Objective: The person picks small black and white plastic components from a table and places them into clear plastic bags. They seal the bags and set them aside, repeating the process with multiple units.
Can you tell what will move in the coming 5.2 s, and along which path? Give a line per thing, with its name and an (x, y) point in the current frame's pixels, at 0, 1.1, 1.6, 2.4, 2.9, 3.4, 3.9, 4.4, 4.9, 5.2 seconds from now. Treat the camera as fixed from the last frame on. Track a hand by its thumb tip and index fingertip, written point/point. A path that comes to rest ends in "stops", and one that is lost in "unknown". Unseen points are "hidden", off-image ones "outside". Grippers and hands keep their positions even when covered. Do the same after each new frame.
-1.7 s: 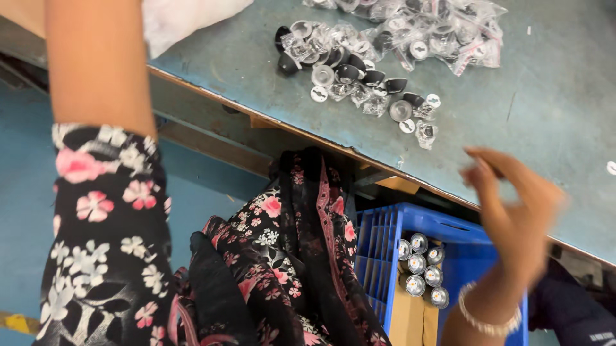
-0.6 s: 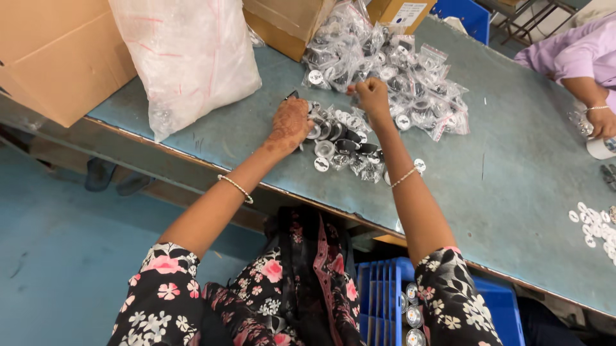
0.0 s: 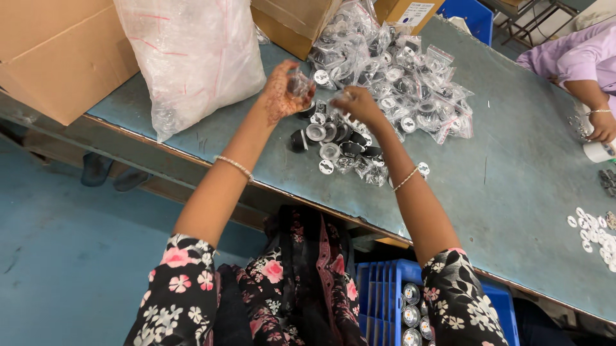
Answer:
bunch of small clear packets: (298, 84) hidden hidden (349, 129) (351, 163) (359, 162) (349, 172) (349, 174) (353, 177) (393, 179)
small clear hardware packet: (417, 202) (417, 202) (417, 202) (417, 202) (417, 202) (417, 202) (417, 202) (419, 201) (425, 192) (439, 204)
small clear hardware packet: (417, 183) (417, 183) (417, 183) (417, 183) (417, 183) (417, 183) (417, 183) (417, 183) (420, 183) (450, 184)
left hand: (299, 61)/(305, 72) (332, 78)/(326, 74) (326, 112)/(330, 99) (348, 125)/(354, 120) (350, 171)/(342, 161) (366, 152)/(359, 155) (342, 157)/(354, 163) (343, 159)/(352, 165) (347, 161)/(354, 167) (388, 164)/(393, 170)
right hand: (335, 103)/(337, 102) (367, 89)/(372, 92) (367, 132)/(366, 117) (387, 159)/(387, 145) (356, 179)/(368, 171) (366, 179)/(375, 164) (365, 184)/(372, 177) (416, 200)/(427, 191) (421, 194)/(424, 179) (447, 193)/(444, 182)

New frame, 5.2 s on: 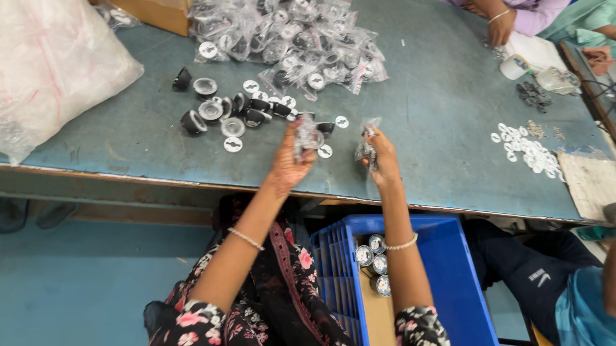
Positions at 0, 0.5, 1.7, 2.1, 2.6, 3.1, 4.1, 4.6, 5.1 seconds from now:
bunch of small clear packets: (306, 136) (396, 149) (458, 56) (442, 59) stops
small clear hardware packet: (366, 152) (398, 152) hidden hidden hidden hidden hidden hidden hidden
small clear hardware packet: (370, 129) (410, 135) hidden hidden hidden hidden hidden hidden hidden
black plastic cup: (325, 128) (325, 128) (325, 128) (325, 128) (325, 128) (325, 128) (344, 133) (363, 143) (363, 143)
left hand: (296, 123)/(306, 128) (390, 129)/(395, 134) (385, 110)/(389, 111) (386, 109)/(393, 111) (396, 112)/(399, 116) (371, 118)/(370, 100) (319, 152)/(324, 126) (312, 137)/(307, 121) (309, 140)/(311, 124)
right hand: (369, 138)/(365, 128) (411, 140)/(406, 133) (489, 36)/(466, 45) (434, 82)/(428, 71) (448, 73)/(457, 56) (342, 121)/(337, 105) (341, 141)/(348, 130) (313, 151)/(314, 125) (310, 149)/(315, 125)

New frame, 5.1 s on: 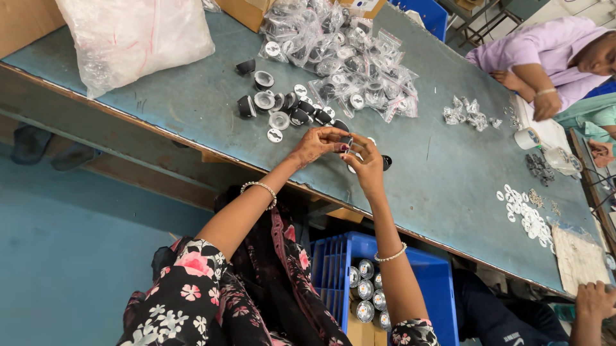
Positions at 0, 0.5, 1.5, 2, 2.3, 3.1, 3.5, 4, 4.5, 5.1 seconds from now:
black plastic cup: (340, 126) (340, 126) (344, 127) (347, 123) (329, 146) (310, 147) (300, 148) stops
black plastic cup: (322, 116) (322, 116) (322, 116) (322, 116) (322, 116) (322, 116) (322, 116) (322, 116) (322, 116) (327, 129)
bunch of clear plastic lenses: hidden hidden (365, 156) (375, 153) (371, 155) (356, 179) (355, 176) (343, 153) (342, 155) (344, 159)
left hand: (344, 148)/(347, 135) (344, 147)/(347, 133) (345, 139)/(348, 120) (347, 129)/(347, 117) (329, 139)/(336, 135) (328, 156)/(330, 136) (354, 159)/(354, 145) (271, 113)/(270, 94) (281, 112)/(276, 91) (335, 142)/(337, 120)
right hand: (343, 156)/(352, 136) (347, 153)/(352, 135) (367, 152)/(375, 149) (367, 151)/(371, 151) (389, 157)/(376, 141) (364, 172)/(372, 167) (369, 172)/(372, 163) (365, 152)/(354, 137) stops

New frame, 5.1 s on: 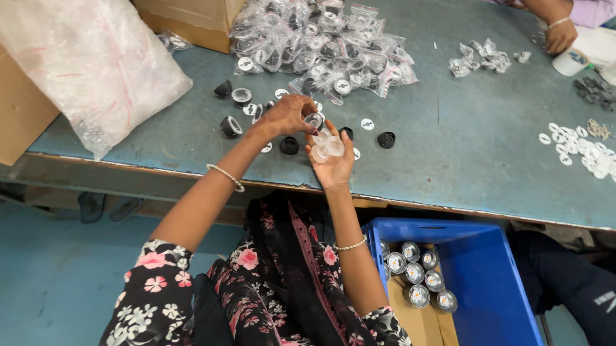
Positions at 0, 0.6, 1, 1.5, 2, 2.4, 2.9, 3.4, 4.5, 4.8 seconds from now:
black plastic cup: (313, 121) (315, 117) (314, 124) (311, 130) (315, 130) (316, 135) (321, 135) (311, 132) (300, 133) (300, 133)
bunch of clear plastic lenses: (326, 147) (329, 146) (322, 146) (325, 144) (328, 146) (329, 146) (334, 146) (339, 144) outside outside
left hand: (315, 133)/(312, 111) (314, 133)/(310, 114) (309, 133)/(320, 115) (303, 139)/(317, 121) (307, 133)/(316, 122) (309, 140)/(311, 129) (309, 135)/(316, 129) (318, 127)/(315, 119) outside outside
right hand: (346, 134)/(328, 122) (349, 139)/(336, 129) (329, 135)/(324, 122) (316, 135)/(312, 127) (316, 140)/(319, 125) (315, 146)/(316, 124) (317, 146)/(320, 124) (324, 144)/(333, 123) (322, 130)/(322, 131) (319, 132)/(318, 137)

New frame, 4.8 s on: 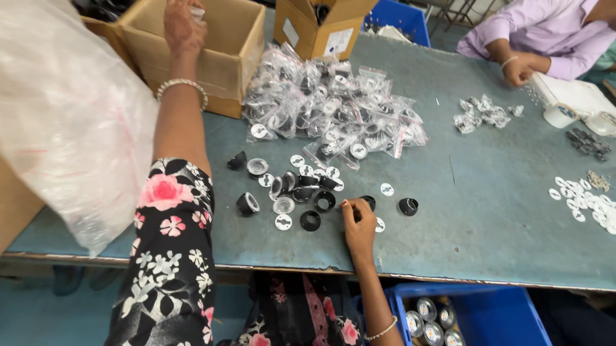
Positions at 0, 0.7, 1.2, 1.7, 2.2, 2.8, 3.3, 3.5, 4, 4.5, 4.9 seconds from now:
black plastic cup: (247, 204) (247, 204) (232, 208) (219, 212) (238, 254) stops
black plastic cup: (237, 161) (237, 161) (237, 161) (237, 161) (225, 166) (232, 190) (229, 189) (228, 187) (230, 187) (228, 187) (233, 189)
left hand: (201, 17)/(196, 6) (252, 154)/(241, 128) (244, 215)/(234, 191) (232, 208)/(222, 186) (238, 208)/(211, 179) (235, 209)/(221, 185) (232, 206)/(221, 184) (228, 200)/(226, 187) (224, 199)/(226, 186) (226, 202)/(226, 184) (229, 211)/(225, 187)
right hand: (346, 203)/(344, 207) (338, 202)/(337, 204) (236, 214)/(230, 187) (264, 153)/(262, 156) (228, 189)/(236, 172) (229, 190)/(232, 198) (223, 185)/(231, 195) (223, 191)/(225, 188) (226, 211)/(220, 183) (227, 203)/(223, 182) (234, 198)/(233, 194)

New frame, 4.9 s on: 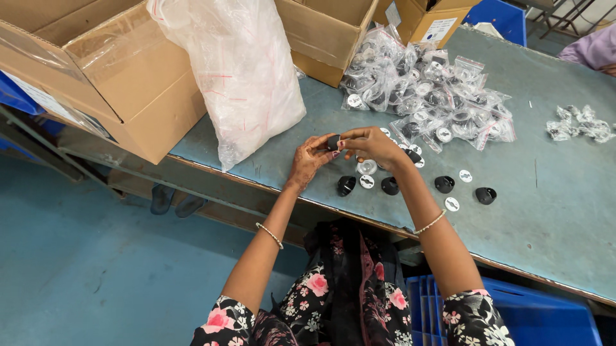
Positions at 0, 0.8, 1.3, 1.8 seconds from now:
right hand: (343, 145)/(339, 143) (341, 152)/(339, 131) (341, 152)/(336, 146) (345, 159)/(340, 142)

